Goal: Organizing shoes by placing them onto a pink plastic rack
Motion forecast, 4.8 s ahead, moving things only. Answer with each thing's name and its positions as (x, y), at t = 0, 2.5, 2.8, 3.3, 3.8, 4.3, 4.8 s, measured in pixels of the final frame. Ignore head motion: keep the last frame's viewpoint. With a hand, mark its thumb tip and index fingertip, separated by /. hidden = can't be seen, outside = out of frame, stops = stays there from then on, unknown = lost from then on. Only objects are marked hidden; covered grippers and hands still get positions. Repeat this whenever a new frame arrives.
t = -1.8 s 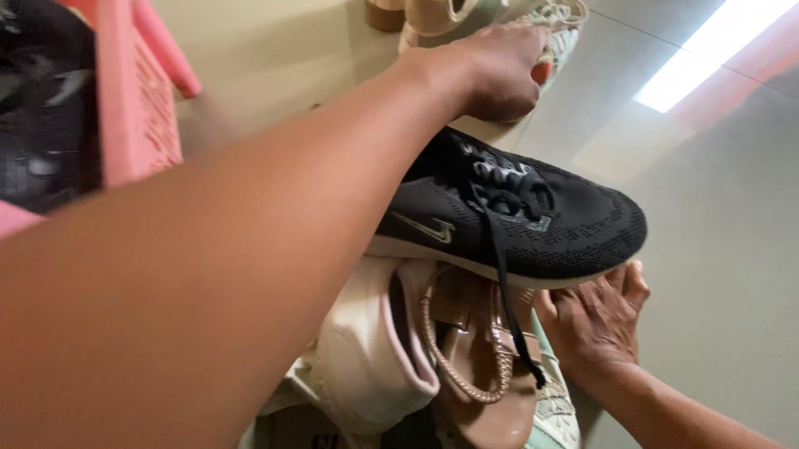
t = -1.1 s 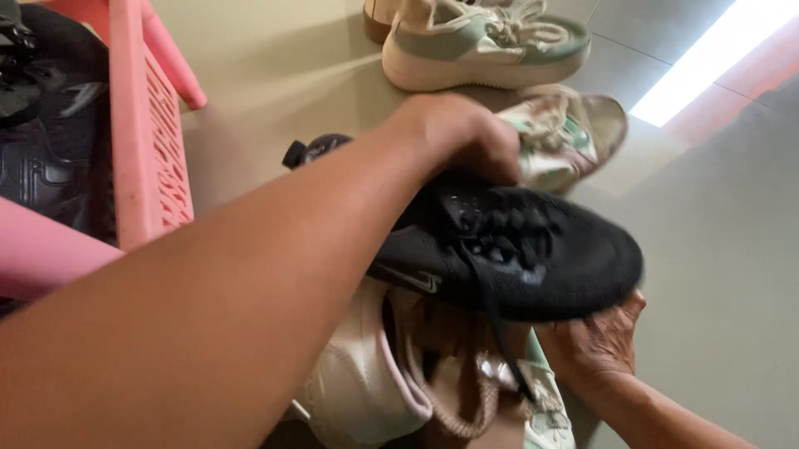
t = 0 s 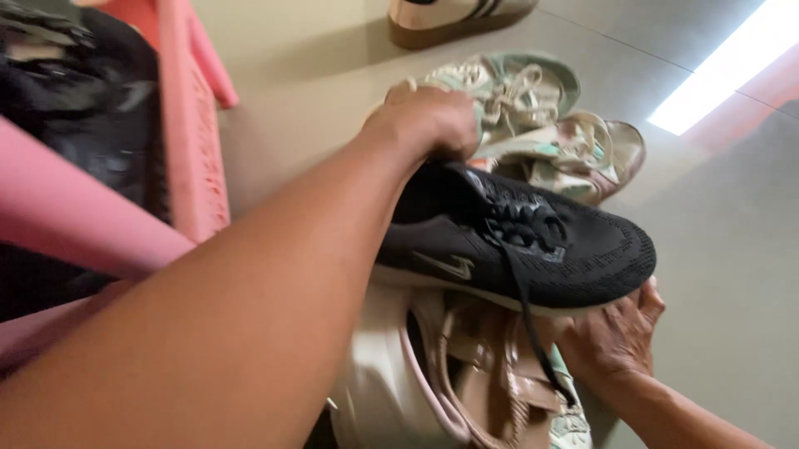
white sneaker with black stripes and gum sole: (459, 16) outside outside outside outside outside outside
left hand: (459, 116)/(444, 116) outside/(337, 359) outside outside outside outside outside
right hand: (563, 318)/(567, 278) (716, 339)/(716, 292) outside (511, 396)/(516, 377) (339, 441)/(287, 358) outside/(230, 362) outside/(220, 403)

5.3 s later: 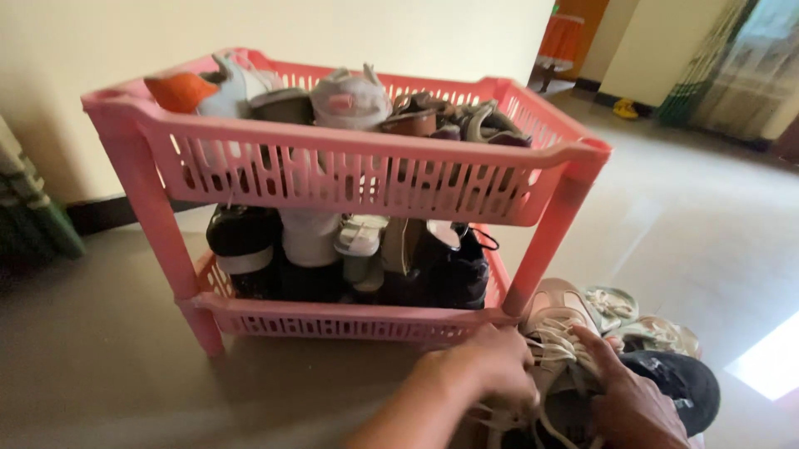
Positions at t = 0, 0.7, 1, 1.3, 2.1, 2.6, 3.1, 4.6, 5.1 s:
white sneaker with black stripes and gum sole: (559, 359) (658, 257) (584, 163) (504, 178) (491, 181) (501, 177) (504, 177) (479, 130) (404, 40)
left hand: (524, 398)/(519, 374) (664, 259)/(602, 241) (617, 183)/(609, 154) (531, 162)/(500, 151) (503, 148)/(483, 155) (503, 146)/(467, 152) (504, 152)/(471, 126) (462, 62)/(446, 85) outside
right hand: (598, 399)/(586, 328) (709, 301)/(738, 222) (645, 219)/(672, 108) (564, 189)/(580, 97) (531, 133)/(528, 106) (528, 143)/(536, 119) (530, 146)/(540, 127) (501, 142)/(517, 71) (417, 18)/outside

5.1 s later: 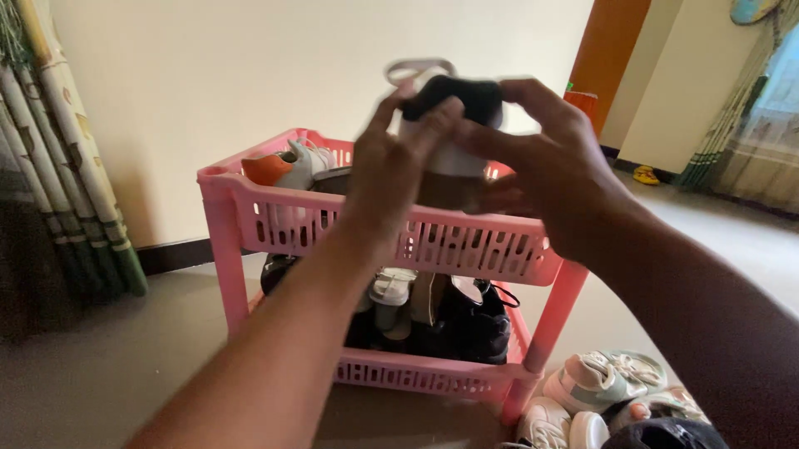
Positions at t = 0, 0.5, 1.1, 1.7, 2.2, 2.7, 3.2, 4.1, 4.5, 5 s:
white sneaker with black stripes and gum sole: (452, 140) (351, 137) (351, 127) (328, 107) (343, 119) stops
left hand: (448, 103)/(429, 85) (355, 98)/(333, 86) (375, 139)/(311, 107) (350, 105)/(302, 73) (368, 125)/(308, 87) (354, 138)/(297, 102) (352, 141)/(312, 112) (386, 177)/(394, 160) (385, 181)/(389, 190) (387, 181)/(385, 189)
right hand: (464, 131)/(473, 99) (369, 133)/(378, 88) (385, 221)/(383, 195) (386, 261)/(389, 194) (388, 263)/(389, 189) (387, 262)/(389, 188) (387, 262)/(389, 188) (387, 262)/(394, 195) stops

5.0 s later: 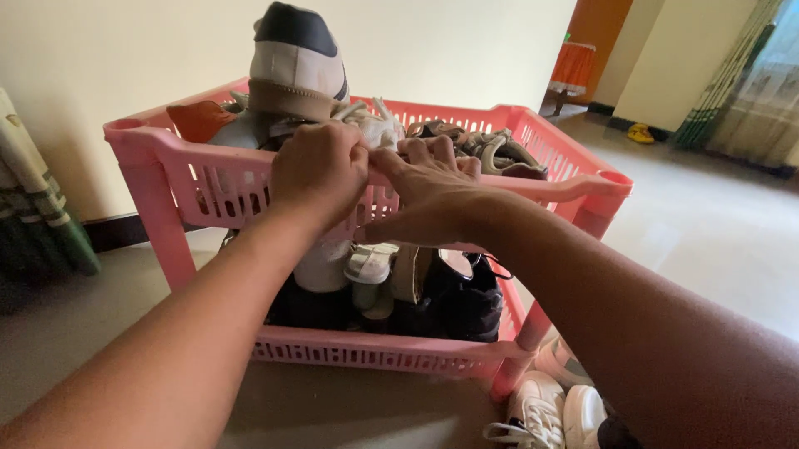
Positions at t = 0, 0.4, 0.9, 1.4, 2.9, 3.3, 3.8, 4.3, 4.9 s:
black knit sneaker with white sole: (618, 435) (618, 435) (618, 435) (618, 435) (618, 435) (618, 435) (618, 435) outside outside
left hand: (359, 143)/(357, 154) (358, 142)/(358, 148) (359, 141)/(356, 149) (359, 151)/(360, 148) (381, 179)/(365, 153) (417, 207)/(396, 159) (609, 419)/(597, 377) (587, 416)/(586, 383) (579, 285)/(583, 334)
right hand: (361, 248)/(370, 157) (361, 249)/(369, 156) (362, 248)/(369, 158) (365, 249)/(368, 152) (373, 267)/(375, 155) (417, 275)/(420, 183) (617, 395)/(638, 357) outside/(629, 436) (575, 278)/(558, 275)

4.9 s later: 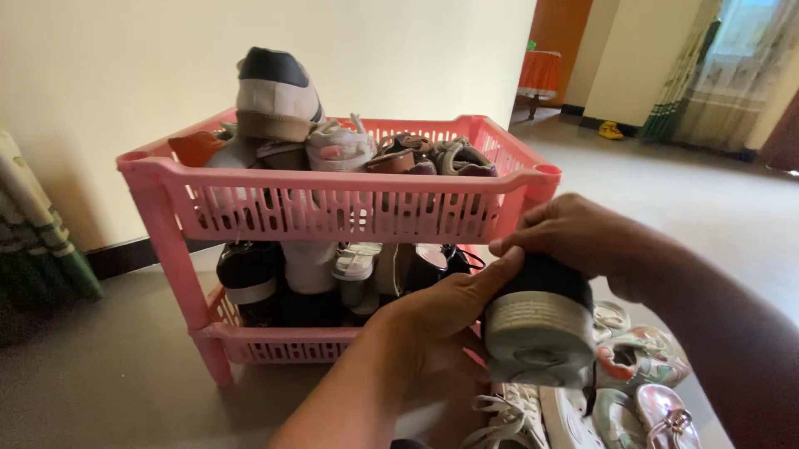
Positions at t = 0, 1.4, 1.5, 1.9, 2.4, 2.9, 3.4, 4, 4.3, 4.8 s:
black knit sneaker with white sole: (539, 306) (493, 329) (499, 317) (481, 247) (436, 222) (421, 204) (429, 201) stops
left hand: (512, 255)/(527, 301) (455, 251)/(486, 263) (458, 231)/(487, 243) (466, 163)/(492, 190) (424, 183)/(431, 190) (393, 154)/(362, 161) (386, 148)/(373, 144) (389, 149)/(373, 144) (388, 154)/(375, 141) (393, 151)/(380, 150)
right hand: (515, 253)/(504, 253) (498, 285)/(466, 222) (504, 265)/(465, 208) (505, 171)/(490, 130) (482, 164)/(499, 135) (458, 170)/(439, 196) (475, 179)/(457, 199) (477, 157)/(461, 190) (464, 156)/(448, 195) (451, 167)/(450, 214)

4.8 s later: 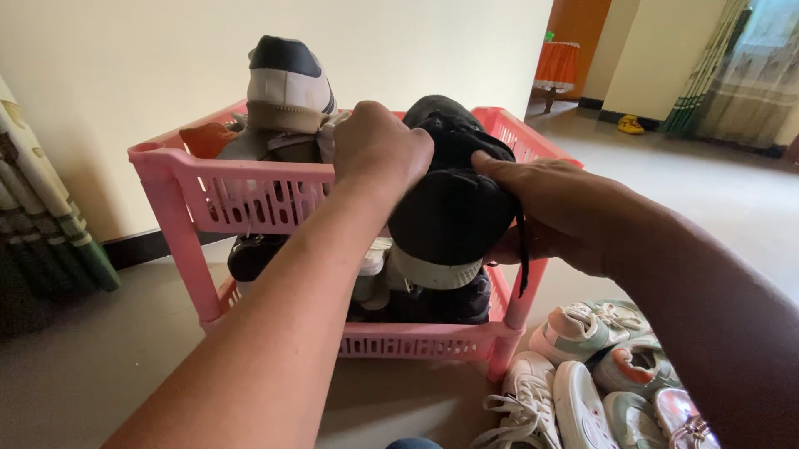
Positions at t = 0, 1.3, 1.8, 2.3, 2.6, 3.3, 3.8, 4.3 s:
black knit sneaker with white sole: (449, 193) (458, 162) (445, 101) (434, 117) (431, 118) (429, 112) (439, 66) (413, 105)
left hand: (412, 137)/(397, 137) (400, 109)/(382, 128) (400, 95)/(401, 115) (394, 164)/(390, 157) (390, 166)/(391, 158) (387, 162)/(383, 152) (400, 160)/(386, 149) (388, 162)/(382, 138)
right hand: (474, 154)/(471, 203) (456, 182)/(453, 130) (446, 103)/(449, 101) (441, 121)/(464, 122) (439, 122)/(466, 126) (416, 165)/(465, 114) (431, 123)/(462, 62) (415, 146)/(452, 98)

